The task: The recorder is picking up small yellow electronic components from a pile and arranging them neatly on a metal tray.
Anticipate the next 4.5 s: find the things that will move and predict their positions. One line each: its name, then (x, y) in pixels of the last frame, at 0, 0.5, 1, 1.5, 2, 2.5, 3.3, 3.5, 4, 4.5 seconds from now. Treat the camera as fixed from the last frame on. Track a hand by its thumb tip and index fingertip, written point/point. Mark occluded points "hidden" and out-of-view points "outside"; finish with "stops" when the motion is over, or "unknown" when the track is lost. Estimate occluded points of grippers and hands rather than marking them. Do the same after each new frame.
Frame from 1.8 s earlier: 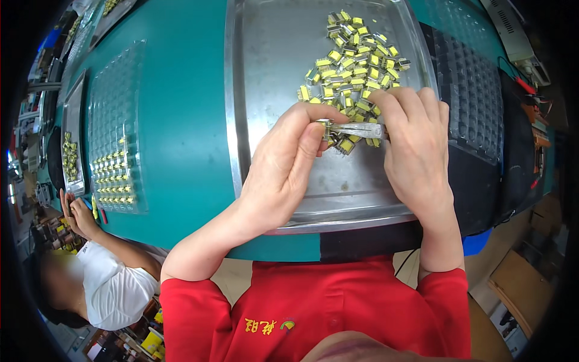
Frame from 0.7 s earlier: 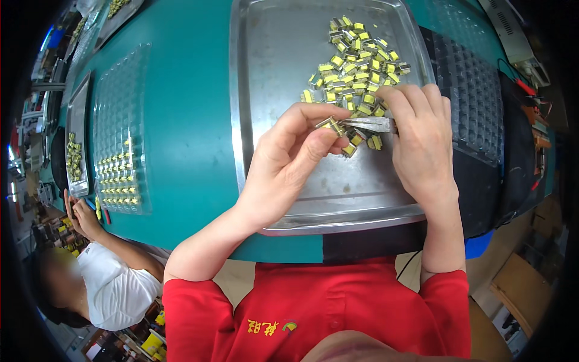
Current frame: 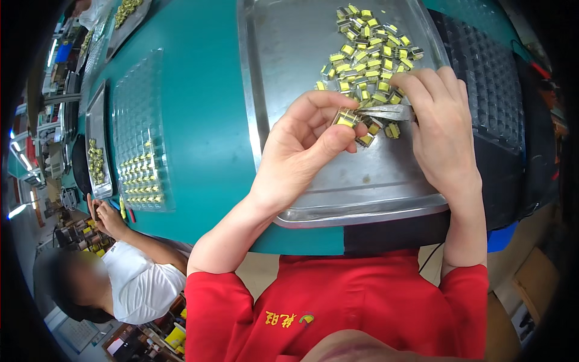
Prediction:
metal needle-nose pliers: (394, 112) (394, 117) (389, 120) (401, 112) (402, 103) (392, 104) (380, 102) (378, 97) (387, 86) (387, 86)
small yellow transformer: (346, 119) (347, 118) (342, 119) (347, 118) (342, 113) (304, 89) (217, 46) (220, 44) stops
left hand: (349, 126)/(352, 100) (348, 124)/(349, 93) (345, 125)/(352, 97) (350, 128)/(355, 102) (351, 124)/(349, 87) (308, 97)/(300, 62) (222, 47)/(200, 28) (222, 43)/(205, 23) (336, 14)/(328, 6) (311, 82)/(306, 54)
right hand: (420, 106)/(398, 79) (422, 107)/(400, 81) (417, 110)/(397, 83) (427, 103)/(404, 83) (427, 99)/(409, 79) (419, 100)/(400, 84) (407, 98)/(398, 89) (409, 97)/(400, 89) (414, 90)/(403, 80) (417, 94)/(402, 75)

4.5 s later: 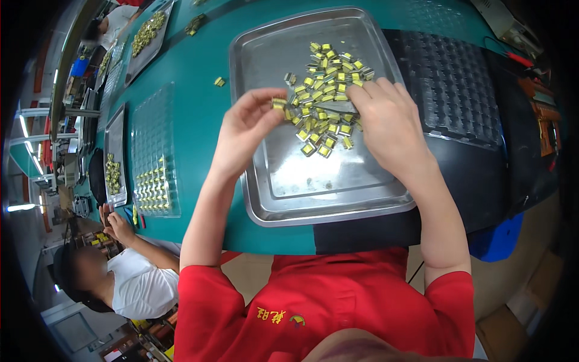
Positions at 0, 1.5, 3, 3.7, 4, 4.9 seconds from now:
metal needle-nose pliers: (343, 107) (335, 141) (335, 141) (353, 121) (351, 119) (331, 143)
small yellow transformer: (280, 104) (294, 146) (292, 143) (295, 146) (291, 146) (290, 143)
left hand: (280, 110)/(278, 89) (287, 145)/(309, 137) (287, 141)/(307, 133) (297, 151)/(301, 131) (293, 151)/(297, 133) (286, 144)/(303, 132)
right hand: (370, 109)/(355, 95) (355, 132)/(335, 115) (353, 132)/(334, 114) (370, 112)/(353, 98) (372, 111)/(350, 100) (352, 133)/(333, 116)

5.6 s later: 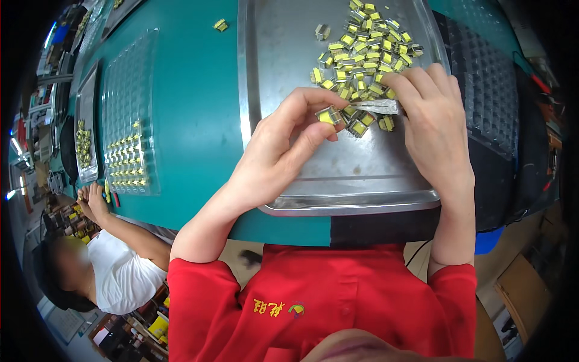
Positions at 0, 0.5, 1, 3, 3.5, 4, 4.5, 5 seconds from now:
metal needle-nose pliers: (384, 107) (382, 109) (386, 107) (370, 118) (381, 112) (373, 119) (382, 112) (383, 106)
small yellow transformer: (328, 117) (319, 107) (307, 100) (323, 120) (320, 116) (323, 119) (321, 111) (323, 106)
left hand: (330, 122)/(338, 98) (303, 103)/(332, 87) (281, 84)/(329, 83) (317, 101)/(346, 112) (311, 96)/(345, 109) (318, 100)/(349, 112) (314, 95)/(346, 101) (311, 91)/(339, 89)
right hand: (411, 101)/(391, 78) (405, 101)/(390, 80) (408, 102)/(391, 82) (395, 112)/(372, 86) (404, 110)/(379, 82) (399, 112)/(374, 86) (402, 106)/(378, 83) (408, 105)/(385, 82)

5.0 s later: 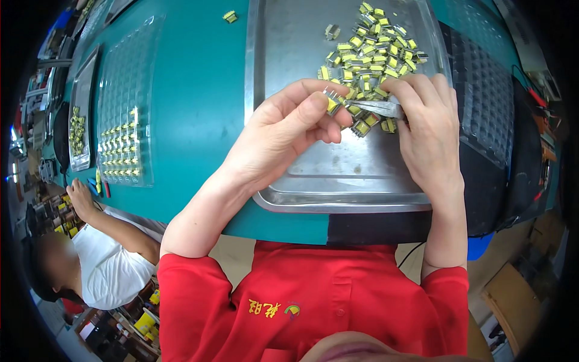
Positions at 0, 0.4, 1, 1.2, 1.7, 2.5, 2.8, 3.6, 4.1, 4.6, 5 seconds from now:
metal needle-nose pliers: (385, 109) (391, 102) (383, 88) (389, 86) (405, 83) (402, 87) (398, 86) (408, 78) (400, 87) (405, 97) (400, 104)
small yellow transformer: (332, 103) (309, 104) (216, 41) (228, 31) (220, 23) (243, 14) (238, 13) (222, 13) stops
left hand: (321, 87)/(345, 89) (324, 116)/(335, 93) (225, 41)/(218, 28) (233, 31)/(219, 17) (221, 25)/(212, 10) (253, 19)/(241, 4) (246, 14)/(244, 7) (350, 108)/(351, 81) (352, 115)/(360, 91) (358, 126)/(360, 105) (350, 132)/(351, 110)
right hand: (410, 109)/(390, 85) (417, 104)/(399, 81) (412, 95)/(397, 74) (418, 94)/(404, 76) (424, 95)/(407, 73) (425, 98)/(408, 78) (418, 93)/(406, 77) (423, 90)/(410, 70) (416, 99)/(403, 80) (416, 109)/(400, 88) (415, 113)/(396, 92)

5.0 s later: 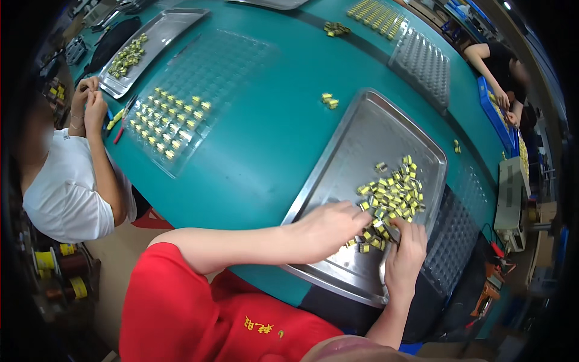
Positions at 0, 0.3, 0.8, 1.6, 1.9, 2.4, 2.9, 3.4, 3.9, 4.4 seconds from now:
metal needle-nose pliers: (393, 232) (389, 231) (391, 235) (366, 248) (359, 246) (346, 247) stops
left hand: (352, 236)/(361, 222) (345, 241)/(359, 222) (358, 202)/(370, 192) (362, 206)/(372, 192) (363, 204)/(373, 191) (362, 206)/(373, 194) stops
right hand: (399, 240)/(395, 223) (397, 239)/(393, 222) (399, 244)/(393, 224) (368, 258)/(358, 237) stops

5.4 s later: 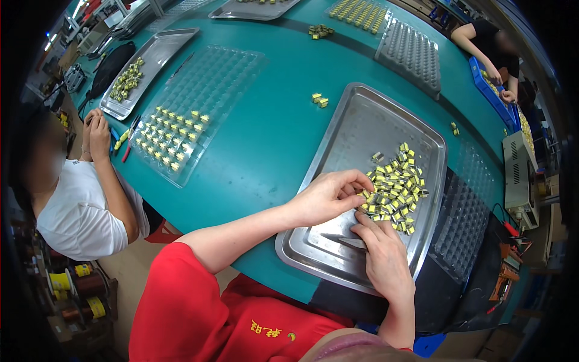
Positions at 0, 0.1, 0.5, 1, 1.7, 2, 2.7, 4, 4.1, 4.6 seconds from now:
metal needle-nose pliers: (352, 242) (352, 242) (353, 242) (352, 242) (352, 243) (352, 243) (352, 242) (384, 220) (382, 222) (378, 224)
small yellow transformer: (365, 195) (364, 195) (365, 194) (364, 195) (364, 196) (364, 196) (364, 198) (362, 209) stops
left hand: (362, 202)/(370, 189) (362, 202)/(371, 189) (363, 201)/(372, 191) (362, 203)/(372, 191) (364, 204)/(373, 192) (364, 202)/(373, 190) (364, 204)/(371, 193) (362, 214)/(373, 203) (361, 215)/(372, 205) (360, 203)/(367, 205)
right hand: (371, 244)/(359, 229) (371, 244)/(358, 230) (372, 246)/(359, 230) (370, 246)/(359, 229) (370, 246)/(359, 228) (370, 246)/(359, 228) (371, 245)/(358, 229) (402, 229)/(401, 209) (398, 230)/(398, 210) (389, 230)/(393, 217)

